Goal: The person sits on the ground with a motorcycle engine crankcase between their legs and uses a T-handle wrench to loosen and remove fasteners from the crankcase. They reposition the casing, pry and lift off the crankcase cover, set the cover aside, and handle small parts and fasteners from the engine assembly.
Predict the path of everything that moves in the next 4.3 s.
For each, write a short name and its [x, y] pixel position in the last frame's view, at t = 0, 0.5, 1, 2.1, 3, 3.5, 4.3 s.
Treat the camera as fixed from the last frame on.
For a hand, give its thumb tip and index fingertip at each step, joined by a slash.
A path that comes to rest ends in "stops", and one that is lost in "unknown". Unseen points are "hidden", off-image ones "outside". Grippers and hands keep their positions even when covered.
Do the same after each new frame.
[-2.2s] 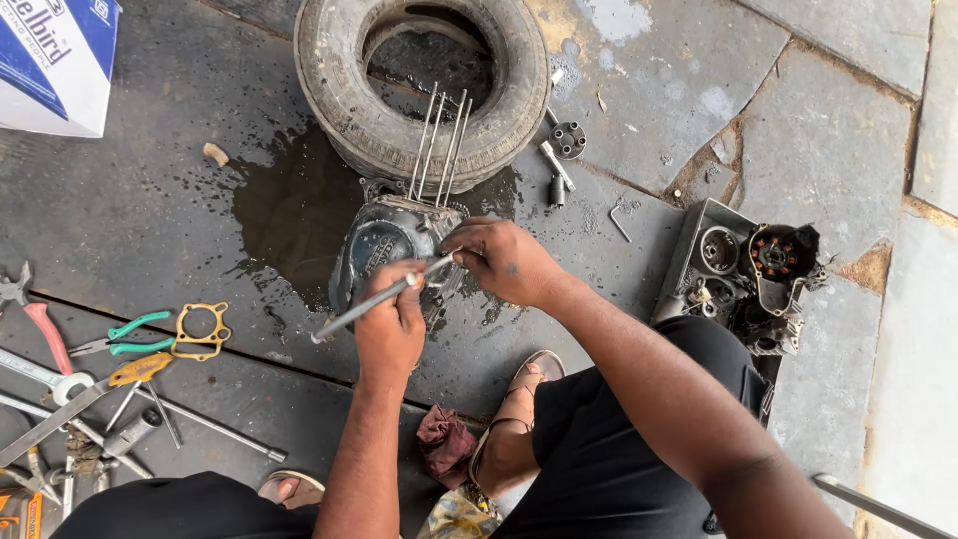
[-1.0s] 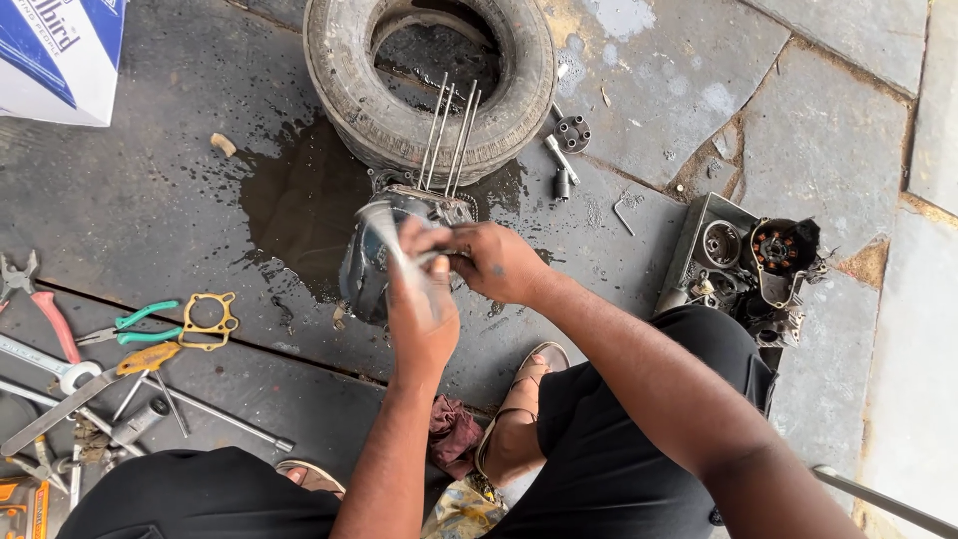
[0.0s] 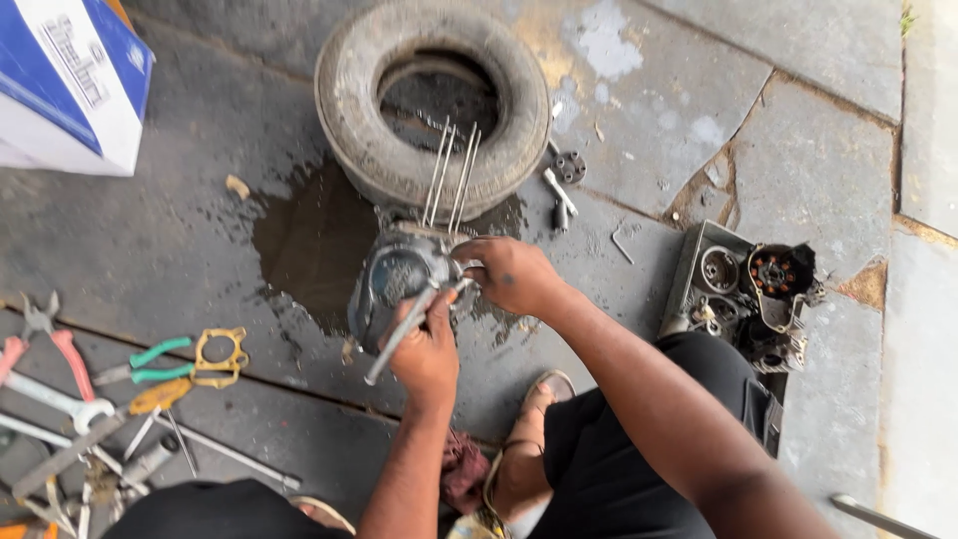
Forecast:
steel T-handle socket wrench: [431, 301] [445, 274] [433, 285] [432, 386] [430, 382] [409, 436] [388, 390]
motorcycle engine crankcase with long studs: [410, 287] [410, 287] [410, 287] [427, 315] [462, 324] [416, 341] [399, 305]
left hand: [441, 293]/[431, 291] [470, 260]/[457, 267] [453, 289]/[456, 278] [403, 349]/[418, 367] [405, 341]/[409, 362] [360, 393]/[398, 398] [358, 354]/[366, 360]
right hand: [468, 276]/[454, 256] [480, 295]/[478, 280] [466, 282]/[445, 271] [415, 340]/[414, 268] [516, 219]/[576, 234] [392, 236]/[427, 213] [513, 268]/[508, 266]

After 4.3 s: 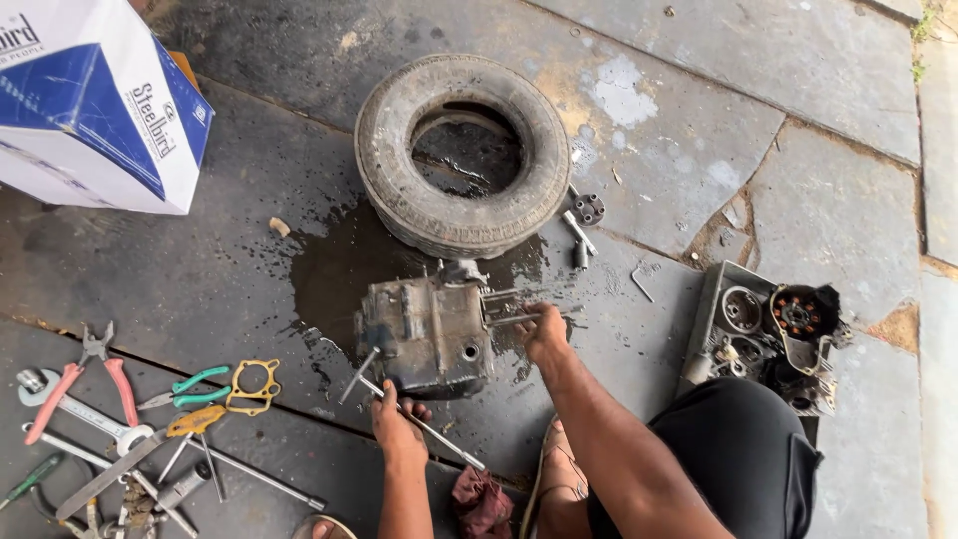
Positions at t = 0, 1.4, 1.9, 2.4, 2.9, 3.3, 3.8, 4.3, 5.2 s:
steel T-handle socket wrench: [413, 419] [496, 410] [496, 424] [496, 419] [497, 425] [496, 432] [498, 435] [498, 423] [491, 437]
left hand: [386, 382]/[393, 390] [527, 452]/[504, 440] [503, 450]/[502, 447] [515, 501]/[514, 505] [449, 466]/[482, 483] [506, 454]/[509, 456] [510, 457]/[511, 461] [508, 430]/[514, 457] [448, 476]/[495, 494]
right hand: [533, 302]/[529, 300] [487, 385]/[479, 394] [484, 399]/[488, 402] [482, 398]/[490, 404] [485, 415]/[488, 425] [486, 404]/[483, 412] [484, 414]/[486, 420] stops

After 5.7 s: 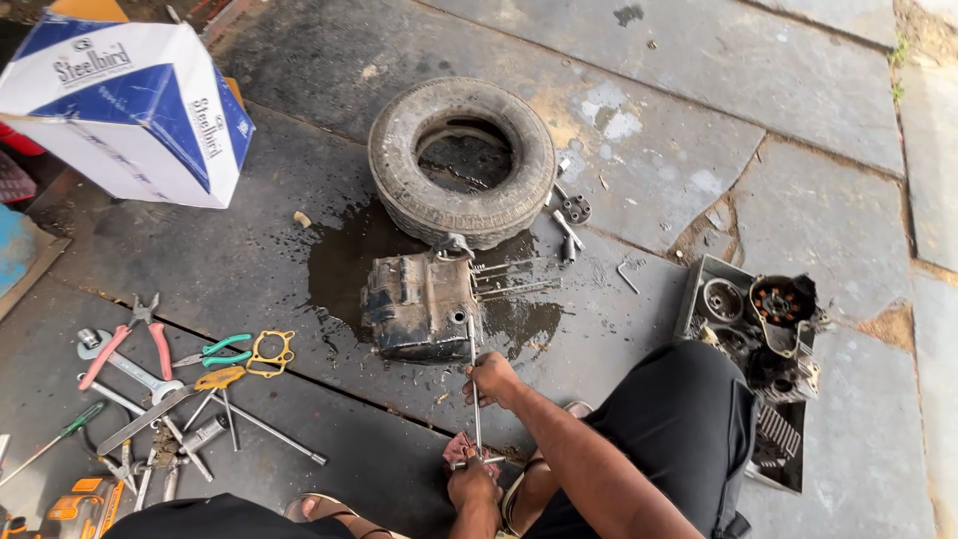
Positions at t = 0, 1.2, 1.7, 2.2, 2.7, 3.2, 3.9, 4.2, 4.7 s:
steel T-handle socket wrench: [476, 394] [484, 395] [482, 400] [490, 401] [484, 403] [483, 400] [488, 403] [477, 416] [446, 404]
left hand: [467, 451]/[491, 456] [475, 401]/[477, 407] [497, 418]/[497, 420] [501, 415]/[501, 420] [501, 412]/[500, 415] [501, 415]/[501, 421] [501, 414]/[502, 419] [491, 439]/[491, 444] [459, 435]/[451, 437]
right hand: [469, 368]/[468, 373] [467, 378]/[475, 388] [463, 380]/[480, 385] [464, 381]/[483, 387] [466, 374]/[481, 380] [472, 369]/[473, 379] [471, 370]/[482, 379] [463, 393]/[468, 399] [434, 387]/[437, 396]

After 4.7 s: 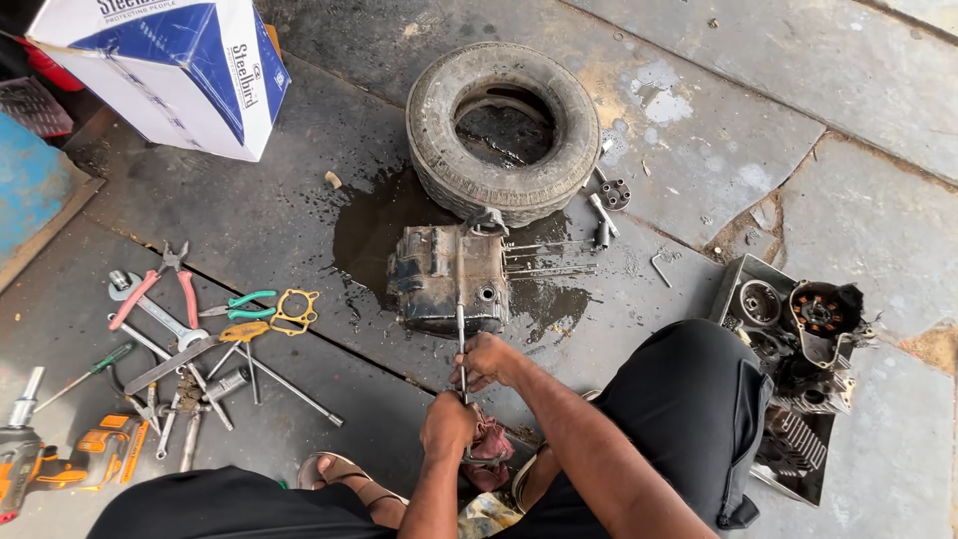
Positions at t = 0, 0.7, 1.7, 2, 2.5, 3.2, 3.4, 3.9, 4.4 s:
steel T-handle socket wrench: [463, 374] [455, 377] [462, 385] [461, 384] [466, 380] [458, 383] [458, 386] [435, 377] [421, 372]
left hand: [474, 406]/[466, 407] [476, 399]/[478, 404] [481, 394]/[470, 414] [483, 391]/[474, 412] [486, 384]/[482, 398] [478, 389]/[473, 401] [465, 394]/[469, 401] [408, 373]/[406, 377] [430, 432]/[409, 396]
right hand: [452, 356]/[454, 365] [446, 360]/[449, 365] [448, 355]/[458, 362] [449, 352]/[459, 353] [448, 353]/[463, 360] [448, 350]/[454, 355] [437, 362]/[446, 364] [410, 348]/[412, 379] [415, 323]/[407, 354]

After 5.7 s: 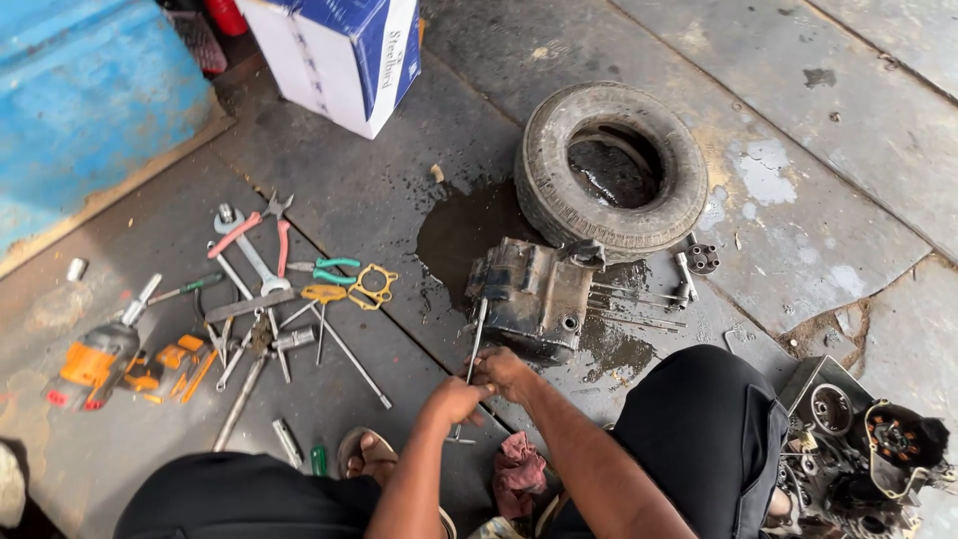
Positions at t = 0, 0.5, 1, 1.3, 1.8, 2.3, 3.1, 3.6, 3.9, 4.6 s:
left hand: [492, 389]/[484, 392] [490, 398]/[482, 410] [494, 400]/[486, 400] [470, 406]/[470, 410] [461, 399]/[459, 395] [489, 402]/[487, 410] [495, 399]/[485, 412] [491, 398]/[484, 405] [490, 396]/[482, 403] [488, 389]/[483, 397]

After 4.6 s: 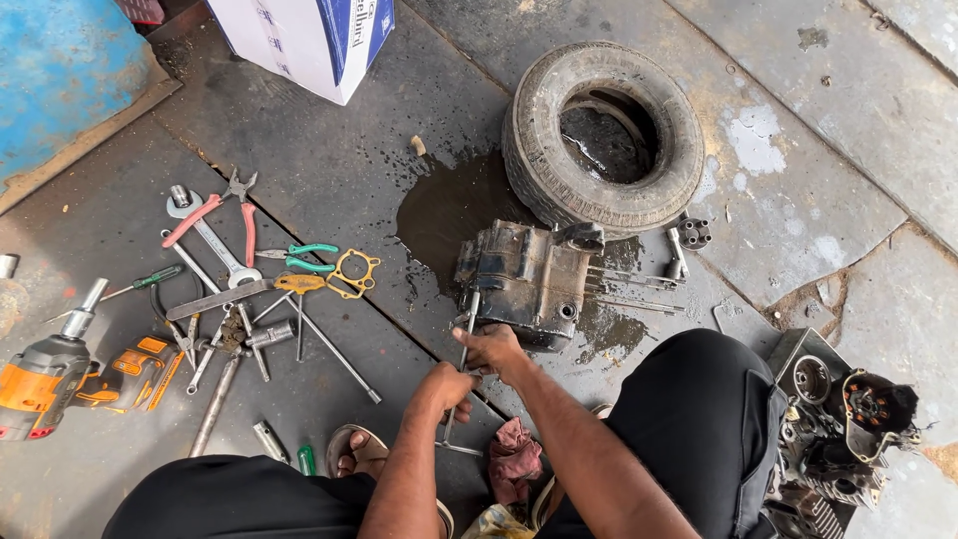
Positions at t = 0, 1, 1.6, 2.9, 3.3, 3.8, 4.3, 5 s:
steel T-handle socket wrench: [461, 368] [449, 363] [429, 400] [389, 376] [351, 376] stops
left hand: [474, 382]/[468, 389] [452, 359]/[447, 370] [434, 401]/[430, 411] [397, 369]/[394, 378] [391, 374]/[354, 394] [465, 308]/[462, 314] [468, 327]/[457, 343] [465, 335]/[455, 349]
right hand: [455, 335]/[463, 344] [471, 328]/[472, 352] [471, 338]/[472, 352] [568, 330]/[554, 342] [577, 323]/[563, 335] [559, 322]/[555, 348] [562, 326]/[559, 356] [559, 334]/[563, 365]

